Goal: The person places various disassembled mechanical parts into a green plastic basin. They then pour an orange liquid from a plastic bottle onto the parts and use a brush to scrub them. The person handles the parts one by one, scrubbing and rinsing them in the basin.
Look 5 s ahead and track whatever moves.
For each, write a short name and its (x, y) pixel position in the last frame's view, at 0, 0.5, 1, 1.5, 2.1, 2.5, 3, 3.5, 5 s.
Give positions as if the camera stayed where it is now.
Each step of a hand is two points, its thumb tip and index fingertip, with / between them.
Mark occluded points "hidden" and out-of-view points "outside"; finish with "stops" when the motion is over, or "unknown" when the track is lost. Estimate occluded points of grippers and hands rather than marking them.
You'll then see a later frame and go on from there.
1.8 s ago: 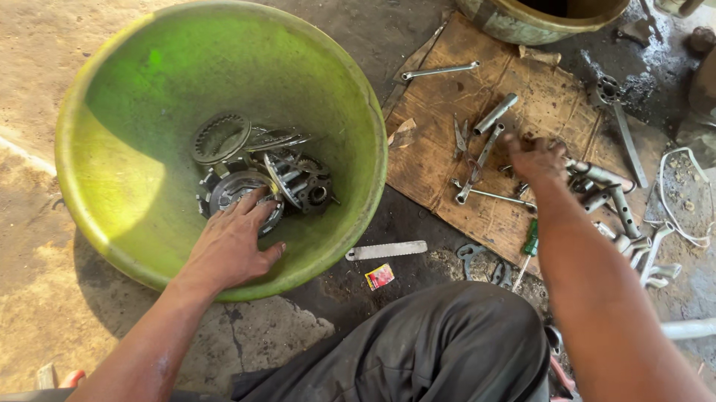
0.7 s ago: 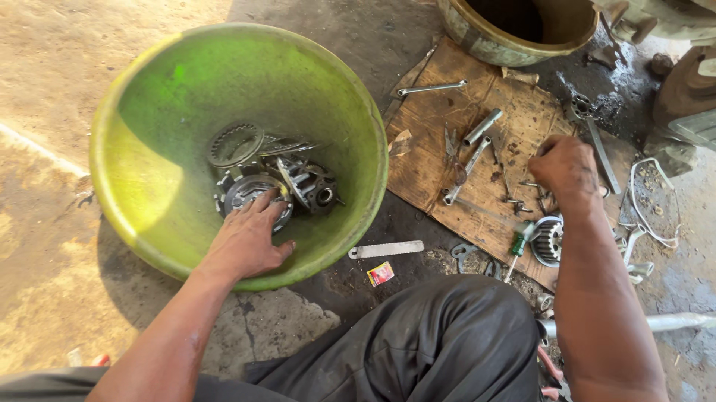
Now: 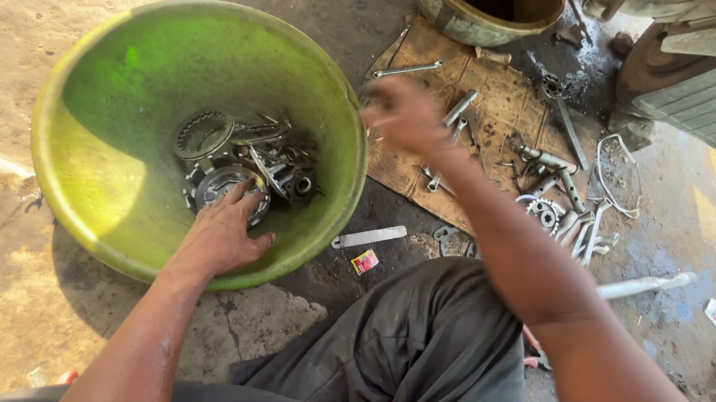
long steel bolt: (492, 162) (496, 156) (468, 119) (305, 144) stops
bunch of short dark bolts: (512, 171) (512, 171) (512, 171) (512, 171) (503, 176) (494, 168) (498, 133) hidden hidden
left hand: (271, 241)/(260, 192) (274, 244)/(262, 192) (268, 242)/(260, 195) (269, 244)/(265, 190) (268, 241)/(264, 190) (268, 242)/(265, 191) (270, 242)/(266, 191) (264, 241)/(261, 191) (235, 179)/(205, 137)
right hand: (367, 117)/(370, 95) (493, 151)/(496, 156) (456, 123)/(462, 122) (488, 153)/(470, 137) (483, 194)/(504, 166) (480, 190)/(489, 189) (496, 158)/(495, 150) (403, 118)/(414, 114) (358, 165)/(352, 130)

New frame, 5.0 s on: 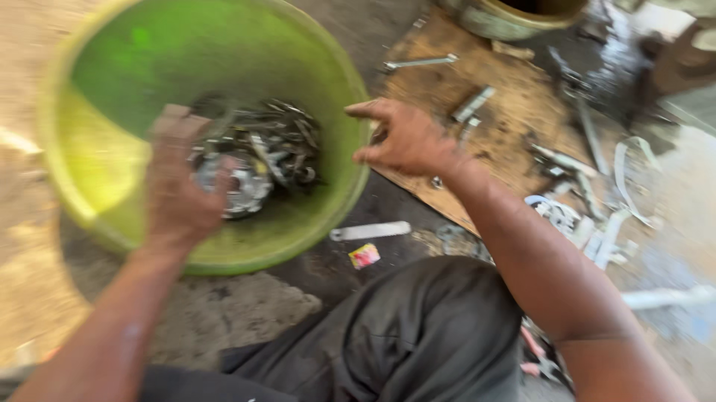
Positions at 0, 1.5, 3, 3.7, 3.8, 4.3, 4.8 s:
orange plastic bottle with teal cap: hidden hidden hidden (66, 221) (66, 221) (48, 171) (109, 146)
round slotted metal clutch basket: (233, 182) (243, 181) (285, 200) (181, 251) stops
ribbed metal clutch hub: (552, 216) (552, 216) (552, 216) (555, 280) (549, 277) (319, 176) (284, 190)
short steel sleeve: hidden (443, 104) (317, 109) stops
left hand: (233, 163)/(203, 118) (258, 193)/(227, 160) (294, 205)/(271, 165) (21, 272)/outside outside outside (61, 155)/(26, 122)
right hand: (360, 153)/(356, 117) (452, 116)/(451, 104) (506, 166)/(512, 153) (528, 270)/(560, 230) (525, 268)/(561, 231) (332, 203)/(344, 121) (343, 158)/(287, 184)

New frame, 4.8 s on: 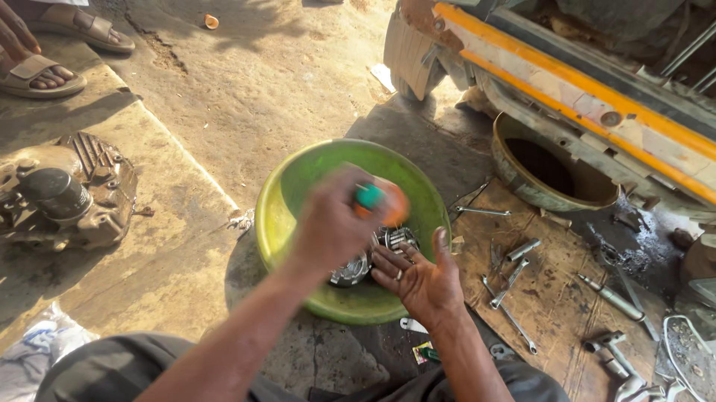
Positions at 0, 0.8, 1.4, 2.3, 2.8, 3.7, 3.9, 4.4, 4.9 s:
orange plastic bottle with teal cap: (380, 201) (504, 249) (457, 237) (463, 233) (462, 231) (454, 227) (452, 228) (446, 226) (436, 226)
left hand: (391, 199)/(377, 188) (349, 293)/(347, 283) (353, 293)/(363, 280) (349, 288)/(355, 269) (344, 296)/(358, 285) (352, 287)/(361, 276) (350, 292)/(357, 274) (339, 286)/(352, 280) (359, 291)/(361, 282)
right hand: (444, 234)/(402, 246) (531, 242)/(493, 234) (471, 221)/(450, 220) (469, 219)/(456, 218) (475, 216)/(460, 217) (456, 215)/(447, 214) (455, 216)/(445, 215) (449, 216)/(439, 215) (436, 214)/(431, 212)

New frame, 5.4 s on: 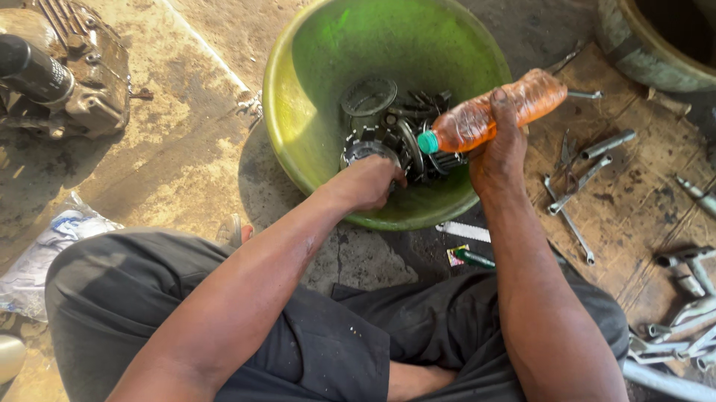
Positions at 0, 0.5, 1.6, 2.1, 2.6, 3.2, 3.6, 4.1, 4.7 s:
orange plastic bottle with teal cap: (494, 113) (485, 116) (477, 115) (480, 115) (479, 115) (479, 113) (479, 114) (473, 113) (466, 115)
left hand: (383, 191)/(401, 184) (375, 189)/(386, 175) (380, 184)/(389, 175) (376, 181)/(389, 172) (386, 183)/(394, 166) (383, 181)/(377, 185) (388, 185)/(391, 173) (376, 191)/(379, 179) (374, 189)/(372, 184)
right hand: (501, 96)/(490, 94) (490, 103)/(482, 100) (474, 102)/(481, 95) (476, 101)/(481, 94) (474, 101)/(481, 93) (474, 102)/(481, 93) (472, 102)/(484, 91) (467, 103)/(476, 93) (458, 107)/(469, 95)

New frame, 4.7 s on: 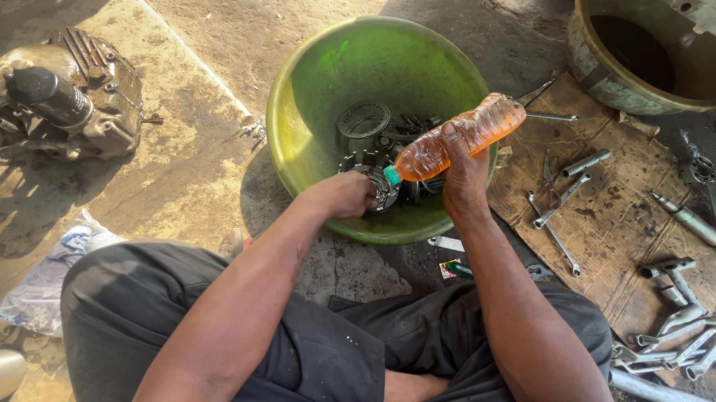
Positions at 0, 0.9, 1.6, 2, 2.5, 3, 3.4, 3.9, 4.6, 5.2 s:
left hand: (373, 207)/(371, 203) (371, 198)/(387, 178) (370, 196)/(384, 182) (369, 201)/(368, 200) (370, 198)/(387, 165) (368, 203)/(384, 183) (369, 201)/(375, 185) (379, 203)/(379, 187) (376, 206)/(382, 189) (372, 199)/(385, 188)
right hand: (449, 131)/(459, 121) (447, 127)/(461, 115) (443, 128)/(459, 115) (444, 129)/(460, 114) (443, 130)/(460, 115) (442, 129)/(459, 114) (440, 130)/(458, 115) (439, 131)/(463, 113) (433, 131)/(464, 110) (426, 137)/(461, 111)

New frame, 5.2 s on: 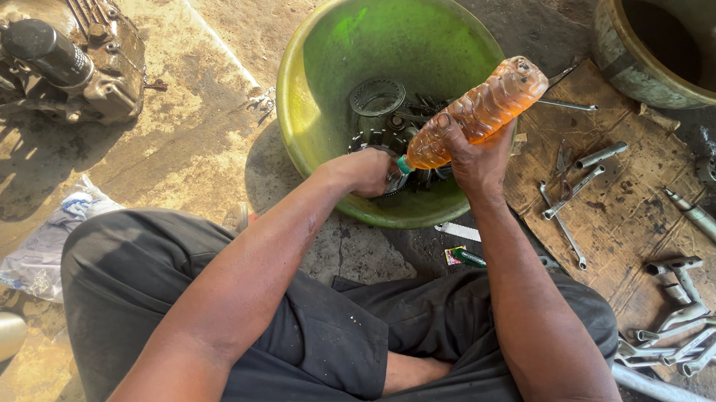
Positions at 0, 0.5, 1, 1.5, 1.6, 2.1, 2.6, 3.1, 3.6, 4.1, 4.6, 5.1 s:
left hand: (380, 185)/(394, 174) (377, 186)/(388, 187) (373, 191)/(372, 176) (375, 185)/(379, 170) (369, 184)/(379, 178) (383, 175)/(402, 152) (379, 183)/(384, 169) (383, 182)/(373, 177) (378, 178)/(382, 177) (379, 186)/(374, 176) (371, 181)/(376, 173) (349, 177)/(363, 170)
right hand: (443, 122)/(481, 96) (448, 118)/(487, 96) (437, 124)/(476, 99) (436, 125)/(480, 96) (440, 118)/(490, 94) (457, 113)/(488, 96) (444, 119)/(484, 98) (440, 123)/(476, 99) (447, 121)/(496, 95) (445, 121)/(490, 96) (441, 122)/(482, 99) (478, 109)/(485, 101)

